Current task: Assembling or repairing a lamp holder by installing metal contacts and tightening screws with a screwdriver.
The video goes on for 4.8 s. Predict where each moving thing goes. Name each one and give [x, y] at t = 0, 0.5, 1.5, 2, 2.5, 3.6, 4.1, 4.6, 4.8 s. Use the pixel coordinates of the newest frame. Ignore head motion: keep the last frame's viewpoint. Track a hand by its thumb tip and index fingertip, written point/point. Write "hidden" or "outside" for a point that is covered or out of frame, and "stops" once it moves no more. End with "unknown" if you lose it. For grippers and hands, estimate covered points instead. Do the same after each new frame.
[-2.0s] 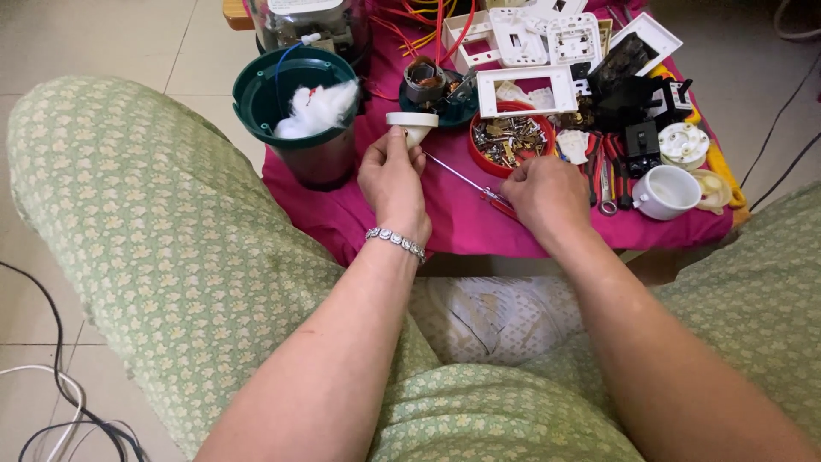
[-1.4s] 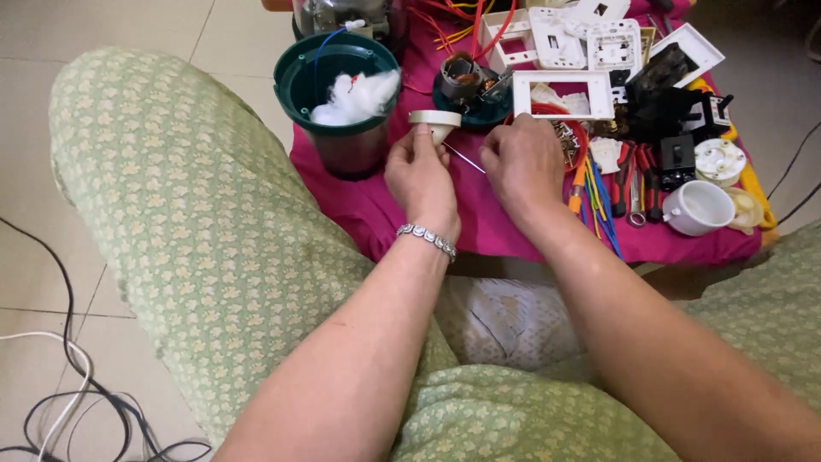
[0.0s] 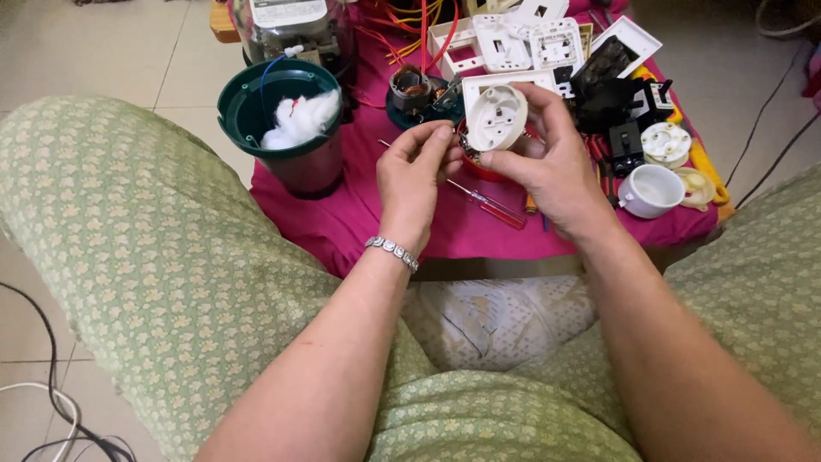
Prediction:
white plastic lamp holder: [495, 119] [485, 133] [488, 137] [482, 137] [483, 141] [478, 159] stops
left hand: [444, 133]/[450, 127] [450, 134]/[458, 125] [469, 142]/[468, 130] [474, 145]/[481, 134] [475, 145]/[485, 136] [463, 151]/[471, 143] stops
right hand: [492, 165]/[513, 89] [482, 178]/[493, 98] [476, 167]/[485, 116] [482, 172]/[484, 123] [490, 167]/[477, 131] [502, 143]/[473, 158] [501, 144]/[469, 163] stops

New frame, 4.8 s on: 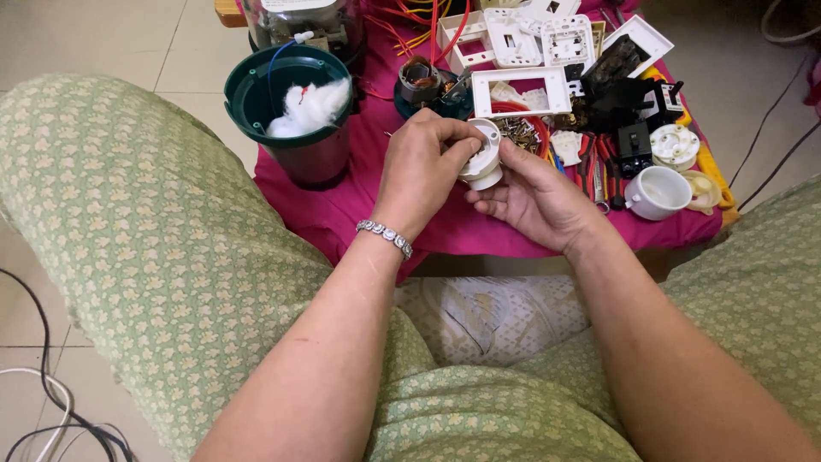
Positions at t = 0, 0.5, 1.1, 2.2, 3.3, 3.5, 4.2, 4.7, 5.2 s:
left hand: [469, 146]/[477, 137] [470, 147]/[479, 141] [474, 147]/[479, 140] [481, 159]/[493, 133] [480, 154]/[481, 142] [473, 148]/[478, 142] stops
right hand: [508, 138]/[476, 155] [505, 143]/[479, 154] [504, 147]/[481, 142] [514, 134]/[496, 129] [509, 141]/[483, 156] stops

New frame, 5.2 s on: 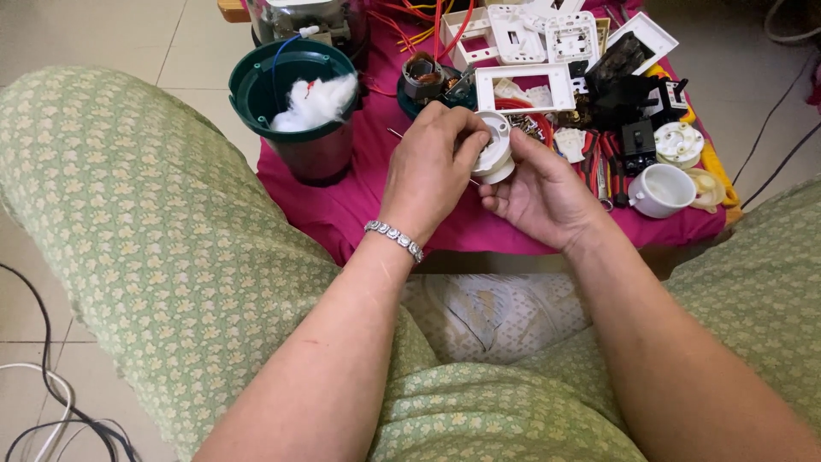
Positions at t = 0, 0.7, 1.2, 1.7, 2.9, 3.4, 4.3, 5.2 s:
white plastic lamp holder: [495, 148] [494, 152] [496, 147] [497, 146] [497, 144] [491, 144] [492, 128] [491, 133]
left hand: [480, 139]/[485, 135] [480, 142]/[484, 136] [481, 135]/[490, 131] [479, 136]/[489, 129] [485, 151]/[493, 132] [506, 175]/[490, 133] [496, 160]/[494, 127] [504, 157]/[495, 129]
right hand: [519, 126]/[484, 150] [513, 131]/[482, 153] [522, 127]/[485, 151] [522, 122]/[488, 148] [526, 118]/[489, 146] [517, 119]/[492, 148] [502, 131]/[496, 122] [520, 123]/[491, 136]

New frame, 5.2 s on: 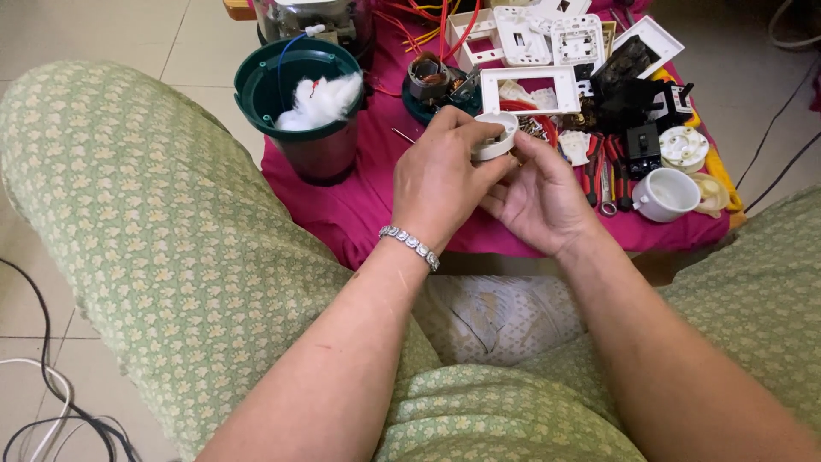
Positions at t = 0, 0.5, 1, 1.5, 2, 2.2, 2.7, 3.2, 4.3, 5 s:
white plastic lamp holder: [494, 137] [485, 154] [479, 162] [481, 159] [481, 159] [482, 159] [483, 157] [485, 153] [485, 145] [490, 141]
left hand: [507, 162]/[498, 133] [477, 151]/[480, 142] [463, 150]/[467, 145] [467, 148]/[474, 145] [472, 148]/[478, 142] [468, 147]/[475, 138] [469, 147]/[479, 141] [472, 146]/[481, 142] [501, 175]/[485, 142] [504, 164]/[494, 131]
right hand: [524, 128]/[494, 140] [511, 135]/[486, 148] [503, 145]/[473, 155] [506, 141]/[475, 153] [506, 141]/[476, 151] [506, 143]/[478, 153] [505, 141]/[476, 153] [508, 138]/[481, 149] [510, 133]/[481, 143] [508, 129]/[502, 132]

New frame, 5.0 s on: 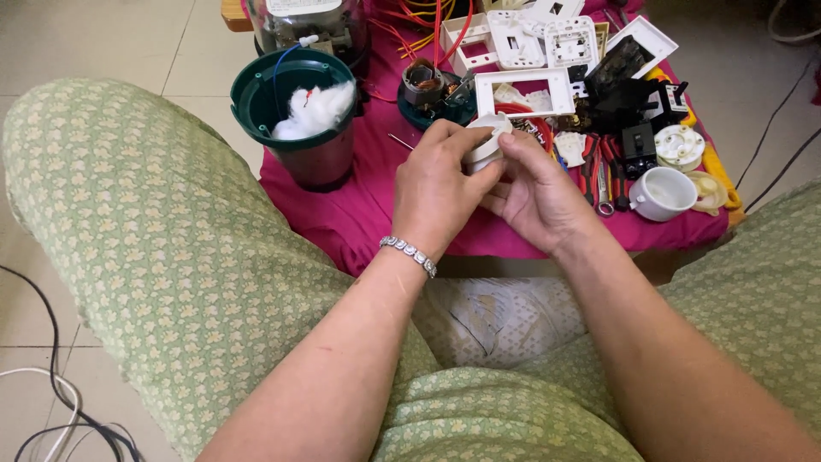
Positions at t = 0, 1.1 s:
white plastic lamp holder: [486, 144] [419, 123]
left hand: [501, 167]/[490, 134] [405, 105]/[407, 121]
right hand: [504, 132]/[499, 135] [473, 166]/[462, 162]

